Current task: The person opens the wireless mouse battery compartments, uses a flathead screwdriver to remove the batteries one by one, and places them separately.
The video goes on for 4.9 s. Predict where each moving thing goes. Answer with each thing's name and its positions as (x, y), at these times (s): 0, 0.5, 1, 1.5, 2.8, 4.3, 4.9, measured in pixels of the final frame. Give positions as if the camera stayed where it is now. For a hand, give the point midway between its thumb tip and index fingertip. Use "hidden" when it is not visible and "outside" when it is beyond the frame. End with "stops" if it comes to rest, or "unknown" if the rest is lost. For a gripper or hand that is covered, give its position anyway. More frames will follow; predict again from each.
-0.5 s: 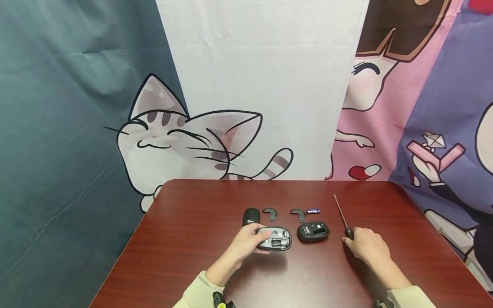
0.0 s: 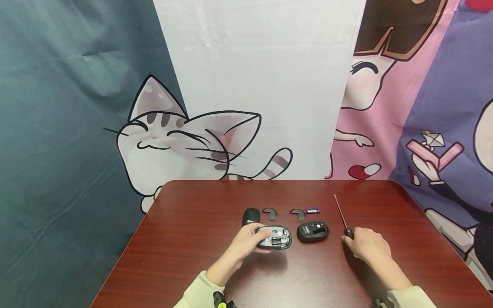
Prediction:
black and white battery: (279, 240) (279, 240) (279, 240) (279, 240) (287, 231) (288, 230) (289, 221)
right hand: (351, 242) (344, 226) (331, 224) (313, 227) (295, 235) (294, 237) (295, 227)

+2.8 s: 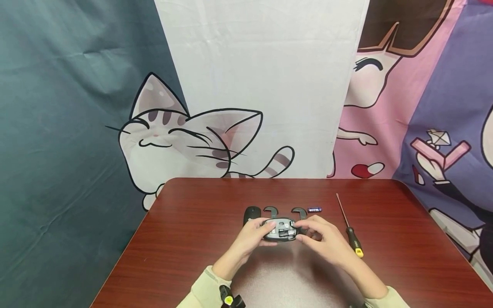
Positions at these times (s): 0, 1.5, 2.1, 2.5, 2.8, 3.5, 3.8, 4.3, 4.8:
black and white battery: (287, 232) (287, 232) (288, 223) (288, 217) (287, 213) stops
right hand: (296, 234) (295, 236) (296, 226) (295, 220) (295, 215) (294, 211) stops

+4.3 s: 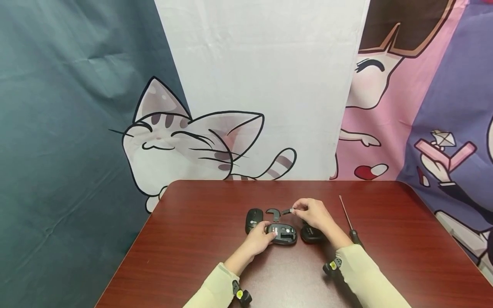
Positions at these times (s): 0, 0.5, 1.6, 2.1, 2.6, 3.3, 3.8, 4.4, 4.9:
black wireless mouse: (254, 220) (254, 220) (254, 220) (254, 220) (254, 220) (254, 220) (252, 222) (252, 221) (254, 210)
left hand: (273, 229) (271, 229) (270, 228) (262, 223) (250, 217) (248, 222) (248, 224) (248, 221) (252, 213)
right hand: (294, 212) (292, 213) (294, 218) (293, 215) (276, 207) (256, 222) (254, 225) (255, 223) (255, 211)

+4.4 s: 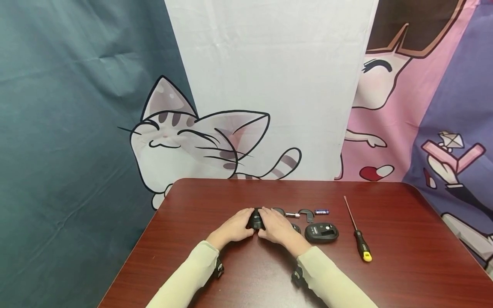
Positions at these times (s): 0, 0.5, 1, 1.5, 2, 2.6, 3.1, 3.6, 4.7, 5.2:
black wireless mouse: (257, 220) (259, 208) (264, 205) (278, 221) (284, 233) (287, 239) (290, 240) stops
left hand: (252, 220) (257, 211) (261, 206) (274, 213) (281, 226) (285, 229) (288, 225) (289, 225) (286, 227) (289, 232)
right hand: (260, 222) (259, 209) (268, 203) (281, 212) (288, 224) (292, 230) stops

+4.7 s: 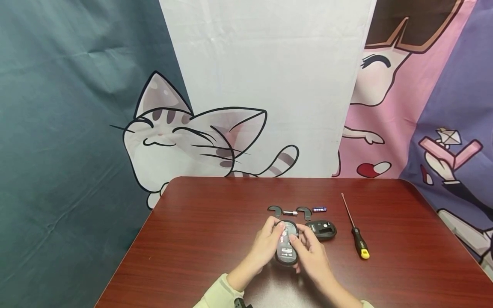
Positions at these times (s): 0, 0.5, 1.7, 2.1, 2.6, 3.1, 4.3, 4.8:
black wireless mouse: (287, 243) (288, 242) (284, 243) (282, 242) (275, 239) (268, 241) (257, 248) (255, 252)
black curved battery cover: (290, 228) (291, 226) (285, 227) (283, 227) (276, 222) (268, 209) (253, 205) (250, 206)
left hand: (284, 226) (287, 232) (281, 232) (279, 232) (272, 230) (265, 231) (255, 238) (253, 241)
right hand: (291, 232) (292, 230) (287, 226) (283, 226) (277, 222) (270, 210) (254, 206) (252, 206)

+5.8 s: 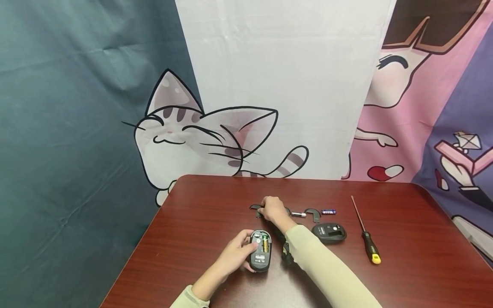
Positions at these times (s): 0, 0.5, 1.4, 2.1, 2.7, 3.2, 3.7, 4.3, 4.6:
flathead screwdriver with black and yellow handle: (365, 233) (365, 233) (365, 233) (365, 233) (365, 233) (365, 233) (366, 234) (367, 234) (374, 227)
black wireless mouse: (260, 251) (264, 250) (269, 244) (271, 243) (273, 242) (275, 239) (277, 237) (280, 235) (282, 233)
left hand: (258, 240) (263, 238) (267, 234) (271, 232) (272, 238) (275, 235) (277, 233) (278, 231) (279, 229)
right hand: (259, 208) (264, 201) (304, 200) (345, 216) (366, 229) (370, 239) (369, 244) (371, 249) (381, 239)

